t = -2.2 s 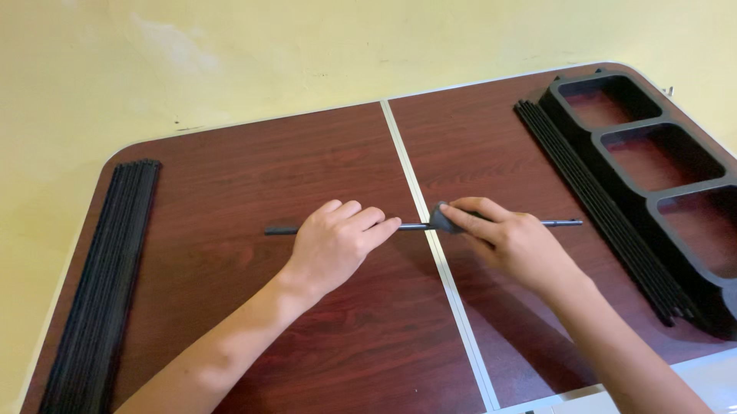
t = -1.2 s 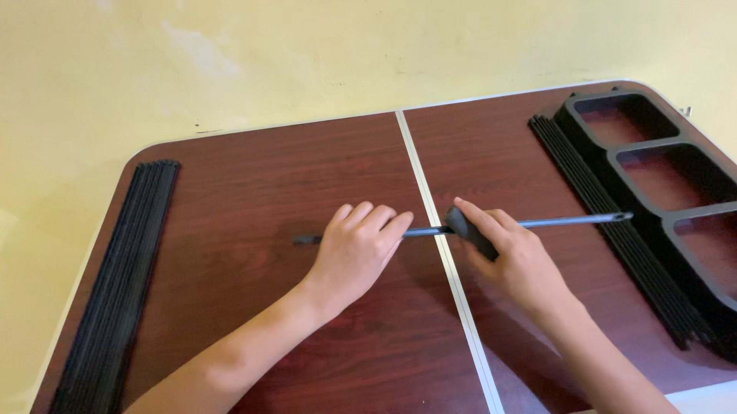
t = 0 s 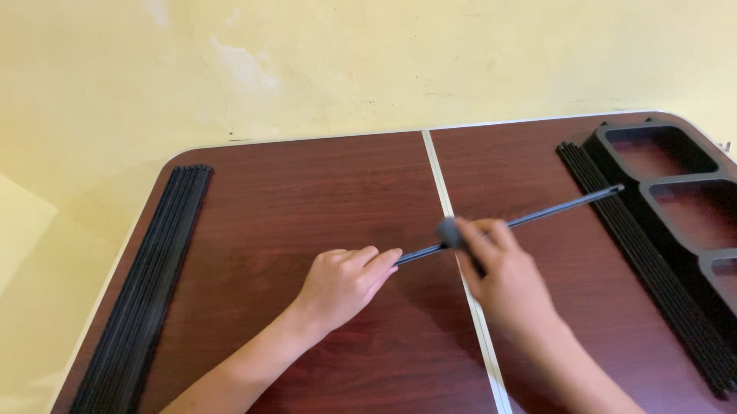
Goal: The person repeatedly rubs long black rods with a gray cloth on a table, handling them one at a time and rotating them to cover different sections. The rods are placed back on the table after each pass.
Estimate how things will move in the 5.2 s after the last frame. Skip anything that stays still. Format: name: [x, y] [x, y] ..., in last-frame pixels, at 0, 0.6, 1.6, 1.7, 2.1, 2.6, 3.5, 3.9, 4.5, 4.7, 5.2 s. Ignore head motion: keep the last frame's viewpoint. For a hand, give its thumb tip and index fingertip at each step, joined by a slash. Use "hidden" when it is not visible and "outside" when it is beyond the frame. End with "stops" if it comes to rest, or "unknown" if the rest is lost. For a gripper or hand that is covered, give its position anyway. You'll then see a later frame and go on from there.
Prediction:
long black rod: [474, 236] [457, 232] [457, 207] [462, 203] [459, 212] [473, 213] [473, 206] [475, 198] [474, 205] stops
rolled gray cloth: [459, 243] [470, 234] [489, 198] [490, 197] [468, 211] [464, 217] [496, 202] [479, 200] [473, 208] [476, 208] [487, 205]
left hand: [394, 270]/[395, 254] [367, 251]/[379, 239] [379, 246]/[359, 246] [383, 242]/[364, 241] [387, 245]/[374, 240] [401, 238]/[393, 233] [398, 236]/[388, 236] [403, 224]/[392, 229] [400, 238]/[391, 236] stops
right hand: [458, 257]/[456, 225] [468, 249]/[473, 213] [489, 214]/[491, 174] [486, 209]/[491, 168] [471, 227]/[470, 187] [465, 234]/[462, 198] [494, 215]/[500, 176] [475, 213]/[481, 174] [473, 220]/[475, 184] [475, 219]/[480, 184] [484, 214]/[489, 177]

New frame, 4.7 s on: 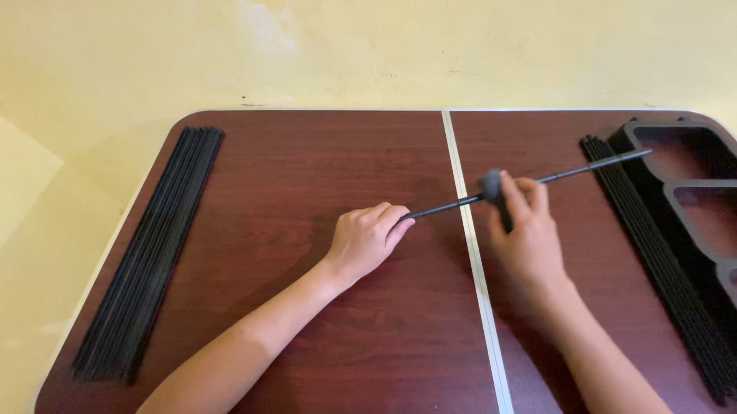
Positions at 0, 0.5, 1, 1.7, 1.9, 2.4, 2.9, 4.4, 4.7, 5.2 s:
long black rod: [491, 194] [488, 192] [489, 178] [535, 193] [549, 196] [528, 190] [513, 180] [456, 128] [340, 208] [367, 224]
rolled gray cloth: [495, 195] [508, 193] [512, 174] [470, 209] [484, 204] [445, 216] [439, 204] [467, 231] [453, 267] [444, 214]
left hand: [412, 221]/[402, 217] [411, 216]/[401, 213] [412, 206]/[402, 202] [419, 227]/[409, 212] [412, 217]/[413, 206] [416, 212]/[423, 230] [408, 220]/[410, 224] [406, 206]/[414, 185] [397, 228]/[426, 217] [416, 228]/[419, 217]
right hand: [492, 207]/[502, 171] [503, 202]/[514, 164] [511, 187]/[520, 145] [465, 223]/[466, 182] [476, 217]/[482, 178] [447, 233]/[447, 193] [440, 216]/[439, 182] [465, 251]/[446, 215] [472, 283]/[443, 254] [444, 231]/[450, 197]

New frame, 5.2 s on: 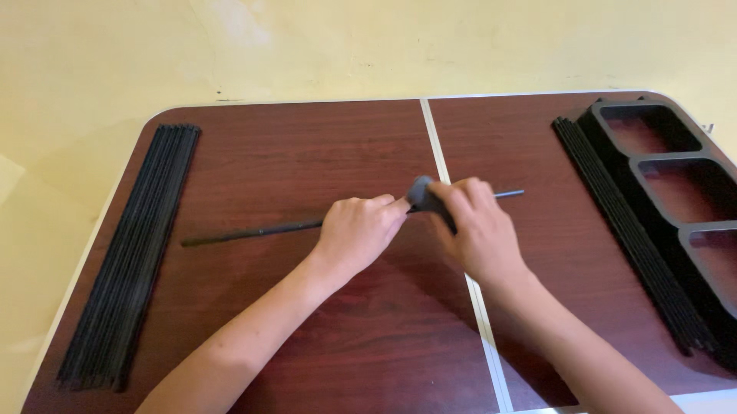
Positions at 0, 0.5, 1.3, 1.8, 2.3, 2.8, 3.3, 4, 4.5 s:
long black rod: [355, 217] [345, 212] [369, 220] [376, 225] [382, 230] [384, 235] [379, 242] [379, 243] [379, 231]
rolled gray cloth: [431, 201] [471, 194] [442, 209] [476, 191] [506, 179] [450, 210] [455, 210] [502, 189] [518, 189]
left hand: [404, 217]/[406, 206] [395, 208]/[387, 210] [411, 215]/[402, 212] [415, 210]/[403, 217] [410, 213]/[411, 223] [417, 215]/[419, 229] [409, 219]/[411, 245] [407, 220]/[411, 245] [405, 206]/[412, 229]
right hand: [431, 219]/[436, 185] [470, 210]/[477, 176] [443, 230]/[444, 193] [477, 208]/[484, 170] [511, 195]/[518, 158] [464, 225]/[455, 199] [464, 225]/[461, 198] [503, 203]/[511, 170] [518, 201]/[528, 168]

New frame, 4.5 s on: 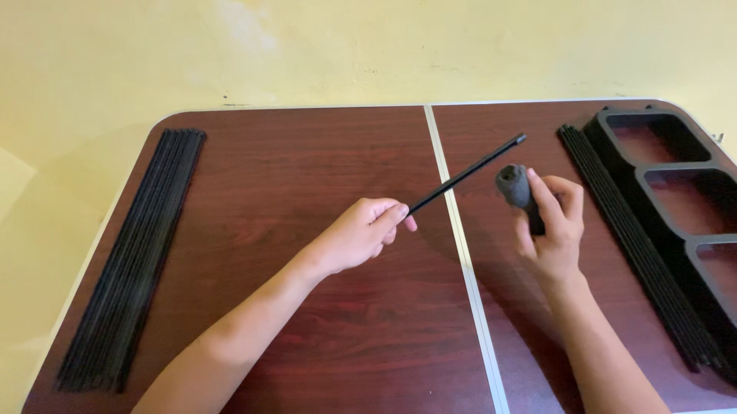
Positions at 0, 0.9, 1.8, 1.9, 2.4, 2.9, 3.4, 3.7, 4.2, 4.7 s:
long black rod: [378, 233] [385, 242] [384, 230] [386, 233] [385, 234] [386, 234] [393, 237] [390, 241] stops
rolled gray cloth: [519, 194] [525, 188] [478, 209] [502, 193] [454, 213] [469, 205] [545, 180] [478, 209] [447, 221] [502, 195]
left hand: [404, 209]/[411, 232] [416, 220]/[418, 241] [414, 217]/[411, 224] [419, 222]/[416, 228] [419, 225]/[412, 225] [418, 226]/[419, 225] [418, 229]/[427, 238] [421, 233]/[429, 237] [423, 238]/[418, 245] [424, 242]/[431, 249]
right hand: [519, 206]/[529, 173] [524, 200]/[529, 168] [482, 225]/[474, 203] [504, 206]/[500, 181] [464, 231]/[449, 205] [477, 224]/[467, 198] [541, 192]/[557, 163] [482, 232]/[475, 197] [459, 244]/[443, 210] [503, 219]/[501, 179]

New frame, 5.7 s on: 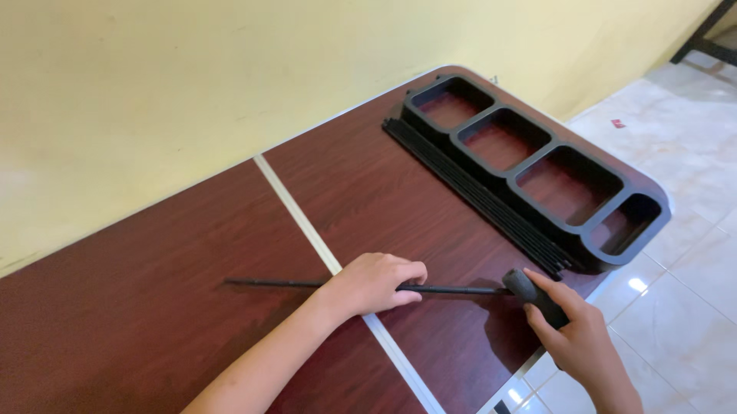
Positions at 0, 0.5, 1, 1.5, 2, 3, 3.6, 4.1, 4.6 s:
long black rod: [368, 287] [437, 211] [457, 194] [449, 196] [457, 193] [449, 207] hidden hidden hidden
rolled gray cloth: [533, 297] [550, 286] [545, 282] [540, 281] [539, 282] [450, 261] [206, 329] [105, 412] outside
left hand: [417, 300]/[411, 286] [456, 233]/[464, 224] [472, 217]/[481, 212] [468, 215]/[474, 211] [466, 213]/[474, 206] [399, 250]/[406, 241] outside/[117, 400] outside outside
right hand: [529, 308]/[529, 274] [544, 291]/[551, 262] [540, 290]/[545, 260] [536, 288]/[541, 258] [534, 287]/[540, 258] [452, 272]/[444, 243] [213, 341]/[185, 320] outside/[80, 404] outside/[68, 413]

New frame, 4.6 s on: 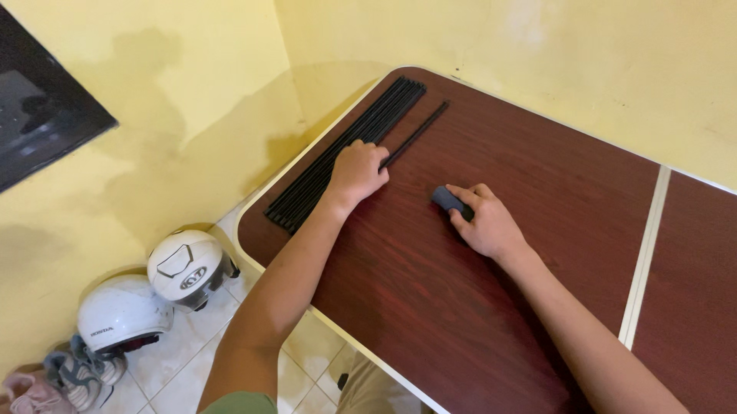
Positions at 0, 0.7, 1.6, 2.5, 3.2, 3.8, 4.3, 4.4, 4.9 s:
rolled gray cloth: [450, 202] [594, 256] outside [711, 315] outside outside [710, 297] outside [726, 304]
long black rod: [378, 169] [449, 188] [613, 262] [610, 258] [631, 251] [601, 224] [579, 231] stops
left hand: [385, 168]/[384, 158] [449, 192]/[455, 186] [627, 275]/[653, 278] [627, 272]/[656, 273] [653, 275]/[682, 265] [650, 254]/[701, 247] [644, 264]/[677, 258] [636, 264]/[666, 258] [642, 268]/[665, 262]
right hand: [452, 212]/[449, 186] [589, 267]/[596, 238] outside [705, 330]/[723, 302] outside outside [696, 313]/[719, 274] outside [713, 329]/[721, 284]

